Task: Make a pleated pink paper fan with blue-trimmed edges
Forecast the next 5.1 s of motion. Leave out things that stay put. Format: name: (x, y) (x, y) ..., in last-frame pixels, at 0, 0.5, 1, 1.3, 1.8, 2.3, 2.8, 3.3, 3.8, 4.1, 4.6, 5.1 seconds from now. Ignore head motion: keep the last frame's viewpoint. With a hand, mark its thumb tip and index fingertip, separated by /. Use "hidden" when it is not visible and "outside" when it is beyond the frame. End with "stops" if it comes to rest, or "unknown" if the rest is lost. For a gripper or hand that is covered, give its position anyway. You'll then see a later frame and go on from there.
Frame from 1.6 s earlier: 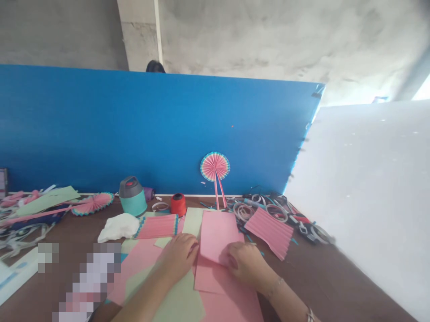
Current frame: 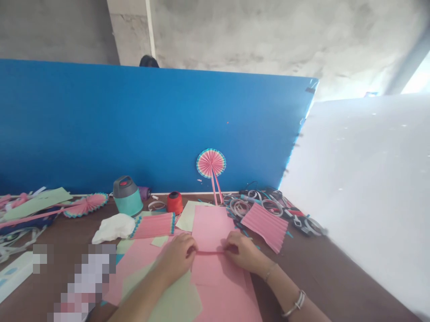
flat pink paper sheet: (212, 230) (209, 234) (218, 248) (222, 258) (218, 261) stops
white tape roll: (239, 208) (239, 208) (239, 208) (239, 208) (239, 208) (222, 200) (213, 228) (209, 232) (235, 227) (239, 225) stops
left hand: (190, 254)/(196, 256) (201, 253)/(202, 260) (209, 262)/(215, 251) (206, 266)/(212, 250) (204, 267)/(213, 253) (193, 262)/(214, 257) (200, 245)/(205, 228) (197, 239)/(197, 243) (177, 224)/(172, 223) (179, 227)/(174, 222) (180, 227)/(175, 223) (180, 227)/(181, 220)
right hand: (231, 250)/(227, 254) (239, 238)/(229, 234) (244, 238)/(234, 227) (240, 242)/(227, 229) (240, 217)/(238, 214) (227, 209)/(225, 211) (216, 241)/(213, 243) (214, 245)/(208, 248) (233, 229)/(236, 240) (244, 228)/(241, 237) stops

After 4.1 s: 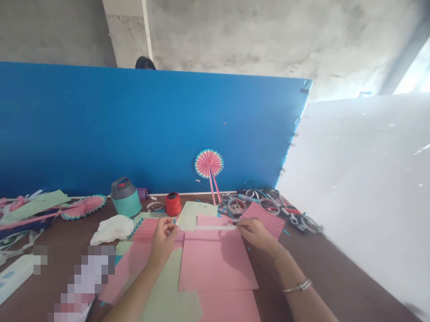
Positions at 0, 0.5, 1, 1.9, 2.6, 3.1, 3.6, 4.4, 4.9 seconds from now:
white tape roll: (236, 224) (237, 222) (237, 222) (236, 214) (257, 210) stops
white tape strip: (205, 227) (207, 228) (207, 227) (187, 226) (202, 233) (208, 229) (209, 228) (211, 235) (211, 236)
left hand: (178, 227)/(172, 222) (179, 227)/(174, 223) (179, 227)/(179, 221) (177, 229)/(180, 228) (182, 237)/(188, 236) (182, 228)/(184, 227) (186, 230)/(186, 231) (186, 234)/(187, 237) (184, 236)/(186, 239)
right hand: (241, 227)/(239, 235) (240, 227)/(238, 234) (241, 226)/(242, 235) (241, 218)/(239, 226) (232, 235)/(222, 210) (232, 230)/(228, 231) (236, 228)/(232, 229) (236, 233)/(235, 224) (237, 233)/(235, 226)

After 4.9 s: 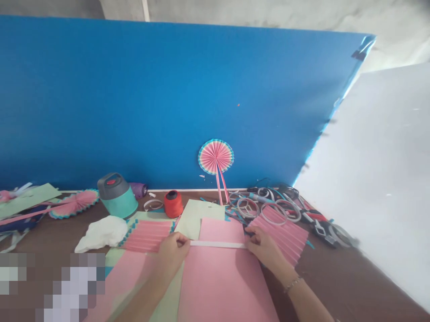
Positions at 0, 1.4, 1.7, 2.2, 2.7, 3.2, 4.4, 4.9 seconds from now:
left hand: (186, 243)/(187, 247) (183, 244)/(186, 249) (184, 244)/(186, 249) (184, 244)/(186, 249) (184, 244)/(186, 249) (182, 245)/(186, 248) (182, 243)/(188, 240) (187, 252)/(194, 237)
right hand: (248, 242)/(245, 232) (249, 243)/(246, 233) (249, 244)/(246, 233) (249, 246)/(245, 234) (250, 245)/(246, 233) (250, 245)/(246, 233) (260, 240)/(252, 235) (250, 247)/(247, 242)

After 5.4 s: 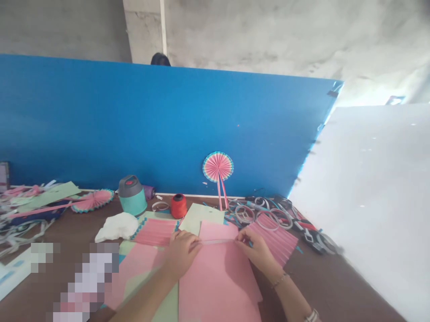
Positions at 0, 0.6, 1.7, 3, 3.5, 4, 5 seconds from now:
white tape strip: (218, 241) (218, 242) (219, 234) (221, 235) (223, 233) stops
left hand: (200, 245)/(202, 244) (199, 243)/(199, 248) (194, 234)/(194, 238) (198, 240)/(197, 245) stops
right hand: (240, 242)/(240, 244) (232, 245)/(230, 231) (248, 229)/(253, 240) (205, 236)/(200, 242) (204, 238)/(199, 242) (203, 239)/(199, 245) (204, 239)/(202, 247)

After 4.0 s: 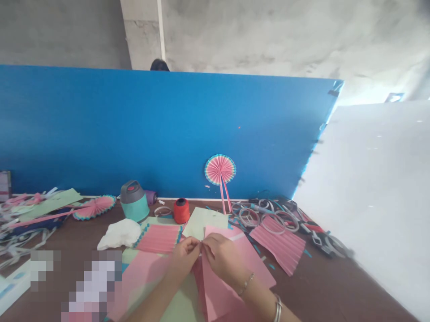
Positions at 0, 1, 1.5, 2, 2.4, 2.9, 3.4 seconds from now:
flat pink paper sheet: (233, 275) (234, 276) (230, 264) (229, 261) (228, 267) (220, 272) (223, 271)
white tape strip: (228, 238) (229, 237) (231, 221) (303, 211) hidden hidden hidden
left hand: (203, 243)/(201, 251) (203, 246)/(204, 252) (199, 240)/(197, 247) (196, 239)/(196, 244) (201, 244)/(197, 246) (193, 243)/(197, 230) (190, 243)/(194, 228)
right hand: (208, 244)/(203, 250) (208, 245)/(207, 253) (238, 218)/(235, 221) (287, 217)/(286, 221) (214, 237)/(204, 224) (216, 240)/(204, 238) (223, 240)/(209, 236)

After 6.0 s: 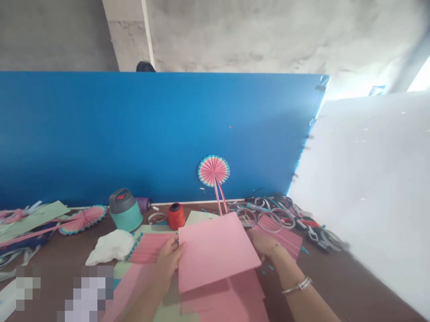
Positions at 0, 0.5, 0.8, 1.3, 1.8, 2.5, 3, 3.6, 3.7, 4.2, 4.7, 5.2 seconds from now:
flat pink paper sheet: (216, 251) (227, 280) (227, 282) (227, 289) stops
small blue paper strip: hidden hidden hidden hidden hidden (227, 224) (229, 219) (228, 220) (228, 221) (228, 222) (225, 208) (197, 241)
left hand: (189, 243)/(186, 237) (194, 262)/(193, 240) (191, 259)/(189, 238) (193, 265)/(197, 245) (203, 268)/(204, 251) (203, 267)/(206, 253) (205, 268)/(207, 258) (204, 267)/(206, 256) (203, 266)/(206, 256) (203, 265)/(205, 257) (200, 257)/(202, 246) (196, 245)/(194, 252)

